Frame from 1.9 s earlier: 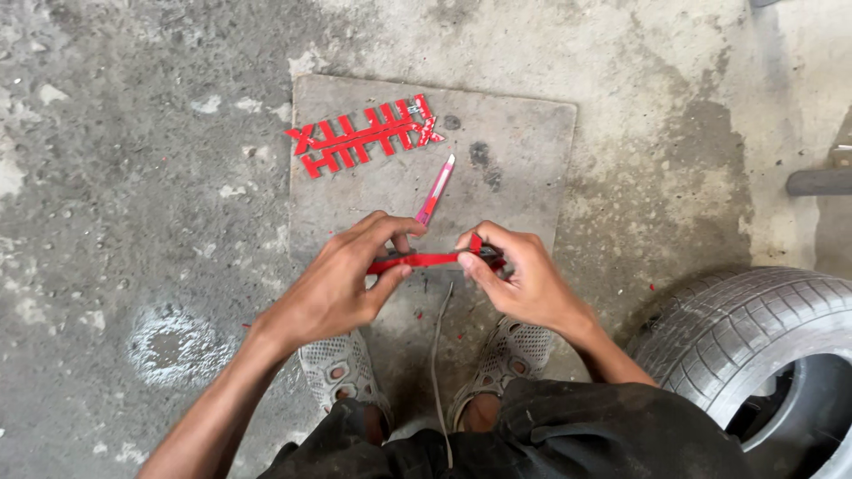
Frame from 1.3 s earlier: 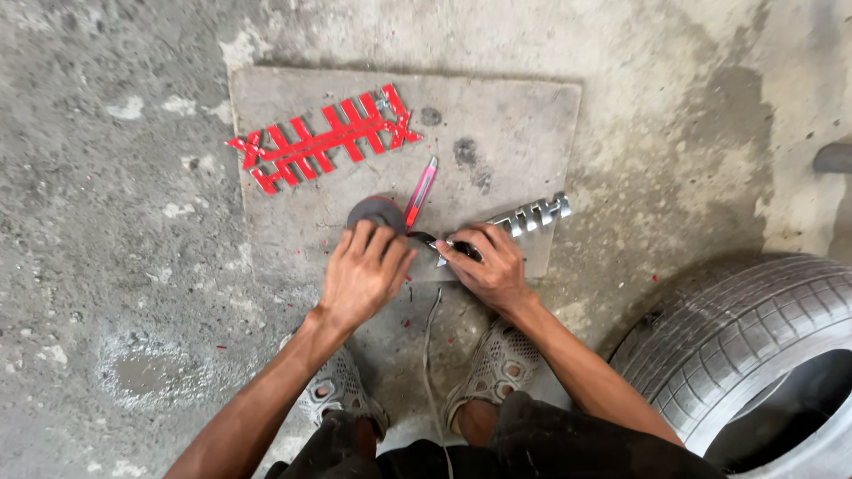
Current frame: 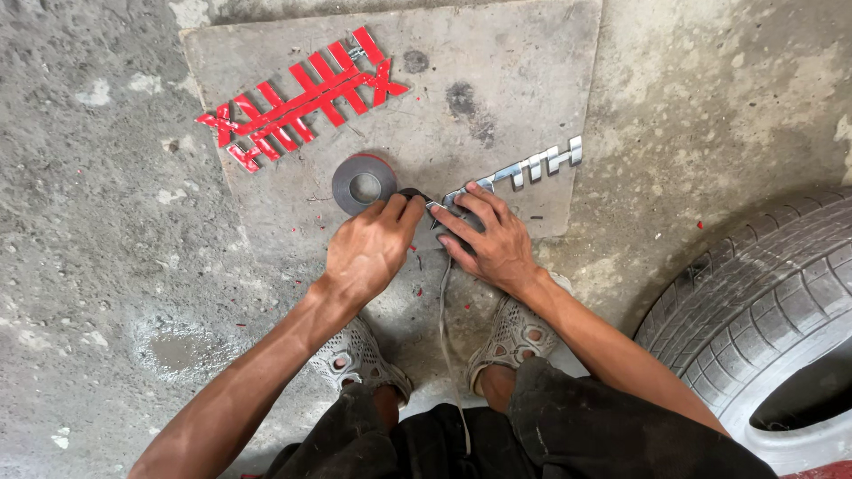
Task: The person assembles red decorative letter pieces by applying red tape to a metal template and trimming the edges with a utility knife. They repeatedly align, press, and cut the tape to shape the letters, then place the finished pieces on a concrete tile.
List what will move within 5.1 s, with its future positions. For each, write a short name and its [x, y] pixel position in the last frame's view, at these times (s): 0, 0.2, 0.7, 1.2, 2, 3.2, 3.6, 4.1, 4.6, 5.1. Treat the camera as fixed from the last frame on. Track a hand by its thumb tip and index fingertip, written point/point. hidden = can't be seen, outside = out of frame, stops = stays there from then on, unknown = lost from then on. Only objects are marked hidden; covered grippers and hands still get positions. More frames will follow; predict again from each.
chrome HILUX emblem with red tape backing: [507, 178] [505, 170] [499, 164] [498, 167] [486, 236] outside outside outside outside [285, 421]
roll of grey tape with red liner: [365, 185] [365, 185] [365, 185] [365, 185] [217, 224] [296, 401] [273, 438] outside outside [34, 421]
pink utility knife: hidden hidden hidden hidden hidden [349, 287] [336, 317] [298, 357] [297, 361] [119, 315]
left hand: [417, 212]/[435, 177] [419, 209]/[437, 170] [416, 210]/[430, 171] [415, 222]/[424, 175] [242, 271]/[201, 268] outside/[248, 400] outside/[214, 468] outside outside outside
right hand: [415, 226]/[401, 190] [416, 217]/[401, 182] [410, 206]/[395, 173] [408, 205]/[388, 174] [415, 279]/[400, 259] [385, 434]/[273, 404] [280, 467]/[287, 426] outside [332, 433]/[376, 436] [389, 439]/[377, 407]

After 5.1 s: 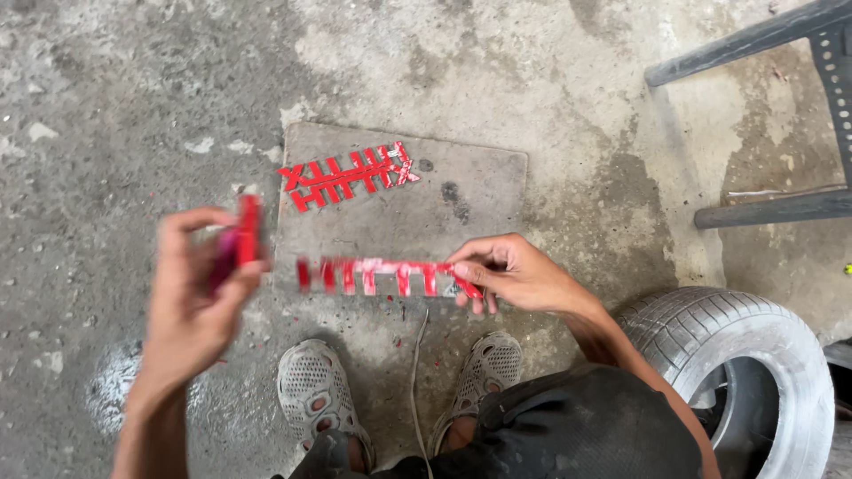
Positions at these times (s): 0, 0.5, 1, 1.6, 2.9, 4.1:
chrome HILUX emblem with red tape backing: [389, 275] [382, 196] [389, 188] [382, 213] [351, 240] [368, 222]
roll of grey tape with red liner: [248, 239] [400, 308] [400, 298] [388, 303] [381, 317] [388, 333]
pink utility knife: [225, 253] [367, 319] [378, 314] [381, 307] [375, 304] [388, 299]
left hand: [265, 263]/[236, 219] [388, 325]/[395, 308] [400, 326]/[401, 294] [405, 310]/[406, 289] [413, 303]/[407, 300] [423, 296]/[416, 292]
right hand: [460, 270]/[444, 272] [460, 255]/[440, 241] [466, 256]/[445, 238] [472, 266]/[445, 257] [447, 293]/[431, 273] [445, 290]/[448, 277]

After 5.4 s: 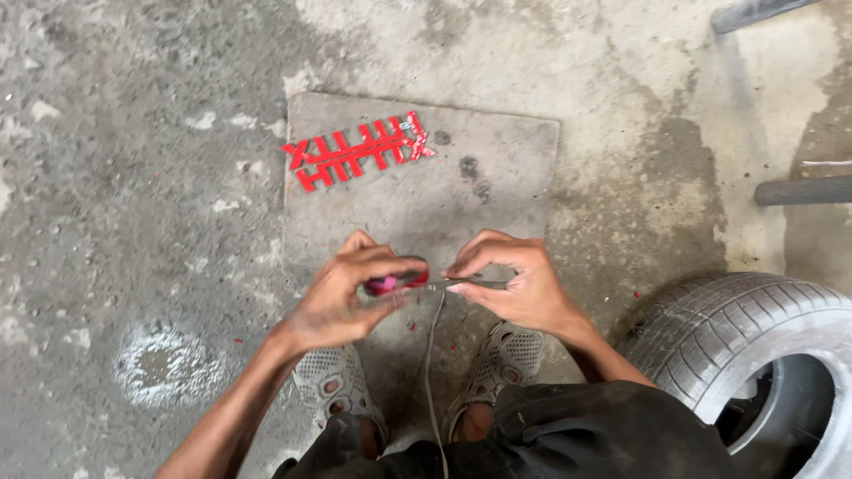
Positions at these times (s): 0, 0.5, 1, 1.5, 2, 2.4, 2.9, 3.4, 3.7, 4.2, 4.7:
chrome HILUX emblem with red tape backing: [475, 283] [432, 236] [463, 217] [464, 214] [463, 212] [468, 208] [467, 210] [443, 240] [426, 259] [424, 257] [445, 284]
roll of grey tape with red liner: [398, 275] [416, 203] [416, 203] [416, 203] [416, 203] [416, 203] [416, 203] [417, 201] [369, 218] [358, 224] [358, 224]
pink utility knife: hidden [387, 188] [464, 205] [464, 199] hidden hidden hidden [444, 198] [395, 223] [403, 283] [393, 307]
left hand: [421, 299]/[433, 259] [444, 194]/[445, 159] [463, 211]/[467, 192] [459, 207]/[468, 187] [454, 211]/[467, 187] [457, 211]/[465, 189] [451, 225]/[461, 197] [449, 194]/[447, 166] [410, 212]/[401, 183] [415, 279]/[402, 243] [441, 309]/[447, 309]
right hand: [453, 290]/[458, 277] [467, 224]/[448, 204] [474, 229]/[465, 190] [472, 219]/[465, 182] [470, 216]/[462, 181] [469, 216]/[462, 182] [472, 213]/[465, 178] [468, 232]/[460, 199] [458, 249]/[455, 219] [456, 244]/[466, 232] [474, 258]/[460, 239]

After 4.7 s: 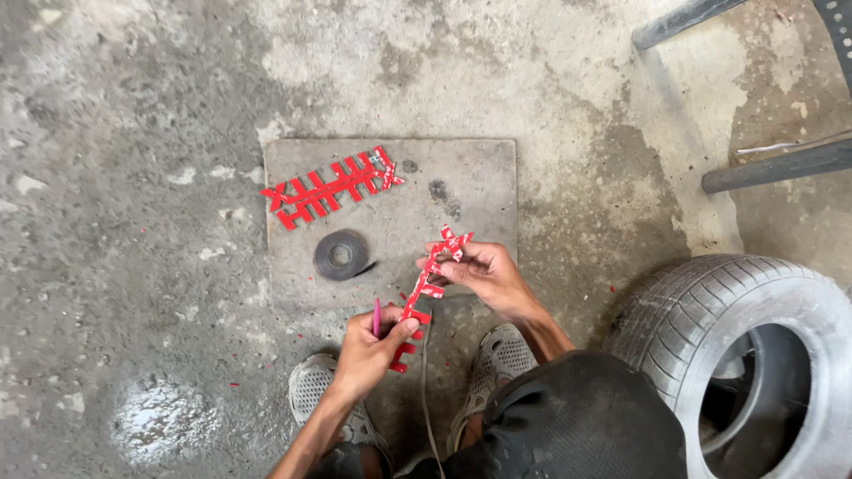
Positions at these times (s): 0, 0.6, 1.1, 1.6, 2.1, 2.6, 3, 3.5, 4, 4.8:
chrome HILUX emblem with red tape backing: [421, 293] [442, 298] [419, 278] [406, 247] [395, 240] [394, 240] [395, 239] [396, 238] [395, 238] [402, 270]
pink utility knife: [377, 319] [373, 294] [384, 268] [380, 235] [379, 231] hidden hidden hidden hidden [356, 245]
left hand: [419, 315]/[426, 316] [390, 287]/[385, 299] [388, 263]/[383, 247] [381, 235]/[376, 221] [383, 236]/[375, 222] [379, 248]/[375, 231] [382, 253]/[376, 230] [385, 260]/[378, 232] [384, 262]/[377, 233] [369, 234]/[361, 226]
right hand: [443, 266]/[430, 251] [428, 257]/[427, 245] [406, 236]/[411, 228] [392, 212]/[390, 203] [382, 213]/[386, 210] [383, 216]/[387, 214] [385, 215]/[389, 213] [383, 211]/[388, 209] [380, 209]/[384, 205] [380, 229]/[381, 223]

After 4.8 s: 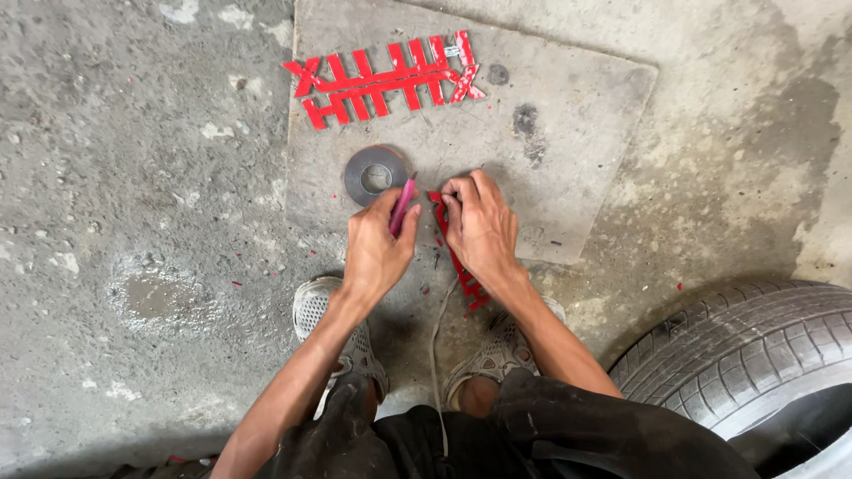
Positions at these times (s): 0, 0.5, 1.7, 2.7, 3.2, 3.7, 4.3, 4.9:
chrome HILUX emblem with red tape backing: [457, 259] [459, 307] [463, 301] [479, 238] [483, 232] [484, 238] [486, 240] [428, 291]
pink utility knife: [402, 208] [414, 245] [394, 274] [465, 202] hidden hidden [452, 217] [405, 247]
left hand: [424, 197]/[415, 178] [440, 249]/[425, 247] [421, 271]/[412, 247] [473, 206]/[461, 199] [484, 198]/[473, 196] [491, 201]/[480, 199] [471, 206]/[458, 186] [443, 240]/[431, 233]
right hand: [441, 188]/[445, 183] [466, 249]/[472, 246] [461, 242]/[461, 233] [475, 181]/[479, 170] [481, 183]/[488, 178] [483, 191]/[489, 184] [484, 187]/[490, 180] [443, 238]/[460, 227]

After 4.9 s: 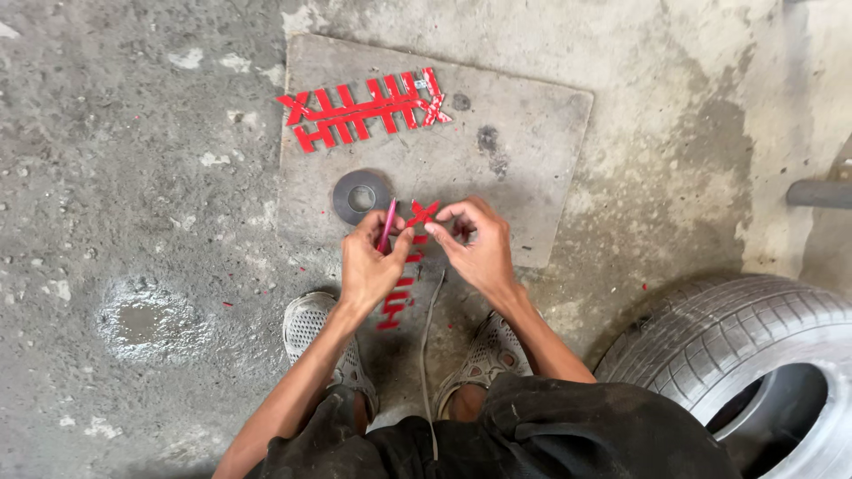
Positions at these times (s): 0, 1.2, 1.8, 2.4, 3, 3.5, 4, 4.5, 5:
chrome HILUX emblem with red tape backing: [409, 263] [394, 310] [415, 283] [441, 229] [452, 193] [450, 196] [447, 197] [439, 219] [449, 225]
pink utility knife: [387, 226] [375, 292] [414, 243] [438, 215] [445, 195] [448, 192] [446, 195] [439, 198] [464, 182]
left hand: [419, 218]/[409, 214] [398, 311]/[404, 291] [441, 242]/[439, 231] [443, 220]/[434, 200] [450, 208]/[443, 188] [453, 205]/[447, 180] [445, 214]/[443, 190] [439, 205]/[436, 192] [471, 181]/[465, 171]
right hand: [419, 217]/[432, 206] [450, 314]/[466, 304] [443, 232]/[445, 221] [453, 195]/[460, 182] [452, 176]/[458, 162] [454, 185]/[461, 174] [452, 190]/[459, 178] [452, 190]/[459, 181] [462, 167]/[471, 159]

